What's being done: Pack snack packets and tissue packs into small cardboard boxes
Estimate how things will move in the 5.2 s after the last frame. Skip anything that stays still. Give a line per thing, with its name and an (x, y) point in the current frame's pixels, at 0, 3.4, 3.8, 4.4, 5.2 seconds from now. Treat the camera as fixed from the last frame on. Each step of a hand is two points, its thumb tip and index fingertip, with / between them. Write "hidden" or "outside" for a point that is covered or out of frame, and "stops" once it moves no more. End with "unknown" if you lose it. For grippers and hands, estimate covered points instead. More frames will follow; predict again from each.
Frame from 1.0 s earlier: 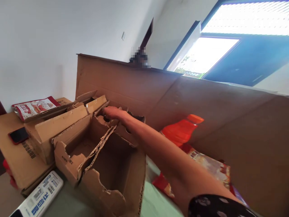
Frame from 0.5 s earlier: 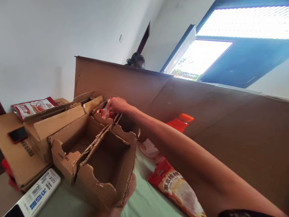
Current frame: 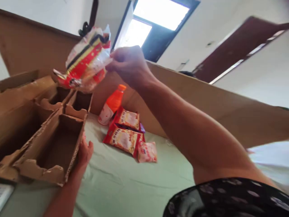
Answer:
red and yellow rice cracker bag: (86, 60) (152, 134) stops
white and red snack pouch: hidden outside outside (132, 131) (112, 145)
right hand: (107, 67)/(103, 69) outside (11, 33)/(20, 42) (149, 113)/(147, 115) (120, 111)/(118, 116)

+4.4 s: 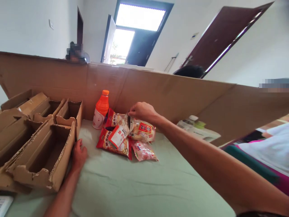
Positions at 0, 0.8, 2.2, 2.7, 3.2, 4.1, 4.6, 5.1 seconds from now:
white and red snack pouch: (121, 133) (105, 142) stops
purple tissue pack: hidden hidden hidden (29, 109) (72, 65) (160, 167) (167, 166) (167, 166)
small cardboard box: (45, 154) (45, 154) (45, 154) (45, 154) (45, 154) (45, 154) (45, 154) (60, 157)
right hand: (131, 113)/(130, 116) (105, 116)/(104, 120) unknown

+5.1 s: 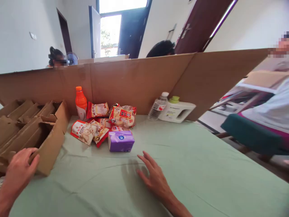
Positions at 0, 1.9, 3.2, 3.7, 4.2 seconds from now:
purple tissue pack: (121, 141) (121, 141) (100, 179) (101, 170) (101, 170)
small cardboard box: (40, 145) (106, 172) (105, 175) (104, 172) (107, 175)
left hand: (37, 158)/(38, 155) (84, 203)/(72, 163) (89, 200)/(75, 157) (84, 199)/(77, 171) (84, 183)/(71, 164)
right hand: (139, 168)/(137, 156) (125, 145)/(119, 130) (112, 187)/(105, 169) (119, 171)/(110, 154) (134, 170)/(129, 142)

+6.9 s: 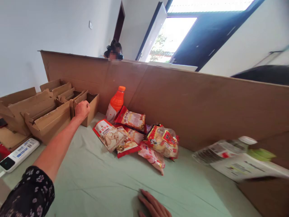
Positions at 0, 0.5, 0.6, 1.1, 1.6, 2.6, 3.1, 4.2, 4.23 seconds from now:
white and red snack pouch: (109, 134) (109, 134) (109, 134) (109, 134) (163, 173) outside outside hidden hidden
small cardboard box: (88, 107) (79, 150) (91, 170) (111, 192) (119, 198) (129, 161) (129, 161) (132, 169) (131, 168)
left hand: (91, 105)/(89, 104) (53, 159)/(54, 163) (53, 176)/(56, 183) (62, 199)/(72, 207) (75, 188)/(80, 197) outside outside/(176, 202) (110, 176)/(121, 164) (109, 174)/(120, 163)

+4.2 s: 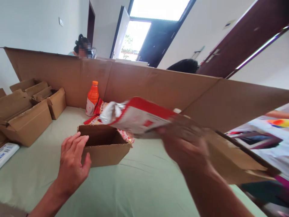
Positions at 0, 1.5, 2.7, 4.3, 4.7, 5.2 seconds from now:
white and red snack pouch: hidden (96, 141) (102, 134) hidden hidden hidden
small cardboard box: (104, 145) (103, 142) (105, 144) outside outside (281, 200)
left hand: (85, 151)/(91, 140) (84, 149)/(92, 148) (85, 143)/(83, 132) (101, 161)/(101, 156) unknown

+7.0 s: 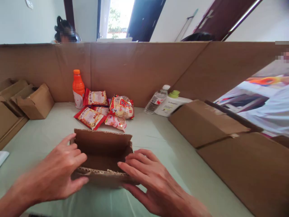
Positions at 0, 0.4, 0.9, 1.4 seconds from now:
red and yellow rice cracker bag: (121, 107) (121, 107) (121, 107) (131, 105)
small cardboard box: (103, 157) (99, 146) (100, 149) (100, 153)
left hand: (84, 175)/(83, 169) (69, 161)/(73, 168) unknown
right hand: (125, 179)/(117, 167) (127, 169)/(124, 165) (129, 105)/(126, 97) (136, 102)/(137, 104)

